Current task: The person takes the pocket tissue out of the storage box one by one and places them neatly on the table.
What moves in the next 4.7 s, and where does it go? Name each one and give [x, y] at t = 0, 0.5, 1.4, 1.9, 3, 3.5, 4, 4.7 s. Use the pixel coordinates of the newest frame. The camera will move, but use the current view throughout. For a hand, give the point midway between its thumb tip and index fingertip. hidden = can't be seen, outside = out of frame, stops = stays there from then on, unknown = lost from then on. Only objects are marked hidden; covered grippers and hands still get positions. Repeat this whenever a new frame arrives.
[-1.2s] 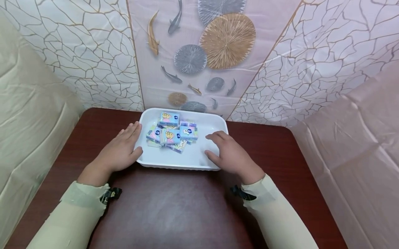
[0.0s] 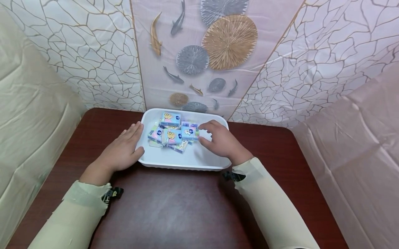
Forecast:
right hand: [203, 133] [200, 129] [196, 127] [194, 126] [189, 130] [189, 130] [190, 132] [192, 131]

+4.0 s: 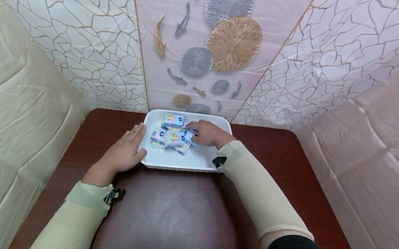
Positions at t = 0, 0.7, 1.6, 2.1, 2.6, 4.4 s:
blue pocket tissue pack with white cartoon: [192, 136] [193, 137] [205, 127] [217, 125] [227, 124] [242, 136]
right hand: [193, 133] [195, 133] [208, 123] [220, 119] [230, 118] [246, 130]

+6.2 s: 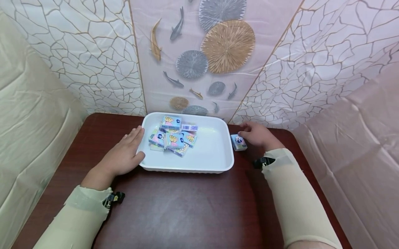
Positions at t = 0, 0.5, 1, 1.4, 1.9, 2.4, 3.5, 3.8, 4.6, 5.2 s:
right hand: [243, 129] [233, 126] [226, 126] [220, 127] [211, 128] [204, 131] [187, 136] [183, 137] [180, 140] [176, 139]

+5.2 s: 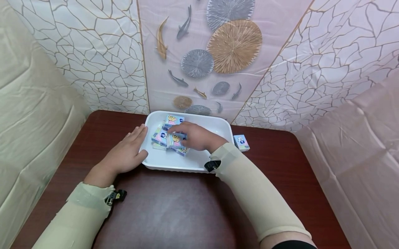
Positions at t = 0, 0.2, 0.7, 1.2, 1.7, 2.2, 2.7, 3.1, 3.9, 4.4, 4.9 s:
blue pocket tissue pack with yellow cartoon: [176, 140] [176, 140] [176, 140] [179, 140] [188, 136] [200, 136] [210, 137] [219, 133] [243, 131] [249, 134] [252, 137]
right hand: [179, 138] [179, 139] [177, 139] [180, 137] [190, 134] [203, 133] [213, 134] [223, 130] [246, 126] [252, 129] [256, 132]

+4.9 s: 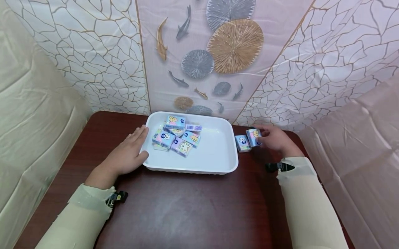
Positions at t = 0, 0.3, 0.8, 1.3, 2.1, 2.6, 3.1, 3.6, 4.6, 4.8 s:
blue pocket tissue pack with yellow cartoon: [254, 138] [254, 140] [255, 142] [254, 143] [253, 144] stops
right hand: [258, 132] [259, 135] [259, 137] [258, 139] [256, 140] [256, 140] [258, 135] [251, 129] [230, 129] [226, 131]

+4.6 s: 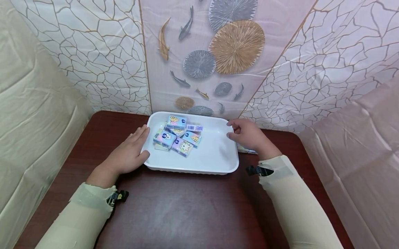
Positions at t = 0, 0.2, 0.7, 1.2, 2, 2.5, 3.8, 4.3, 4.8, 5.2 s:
right hand: [231, 130] [227, 131] [218, 131] [211, 131] [201, 126] [197, 127] [192, 130] [192, 130] [194, 128] [200, 126]

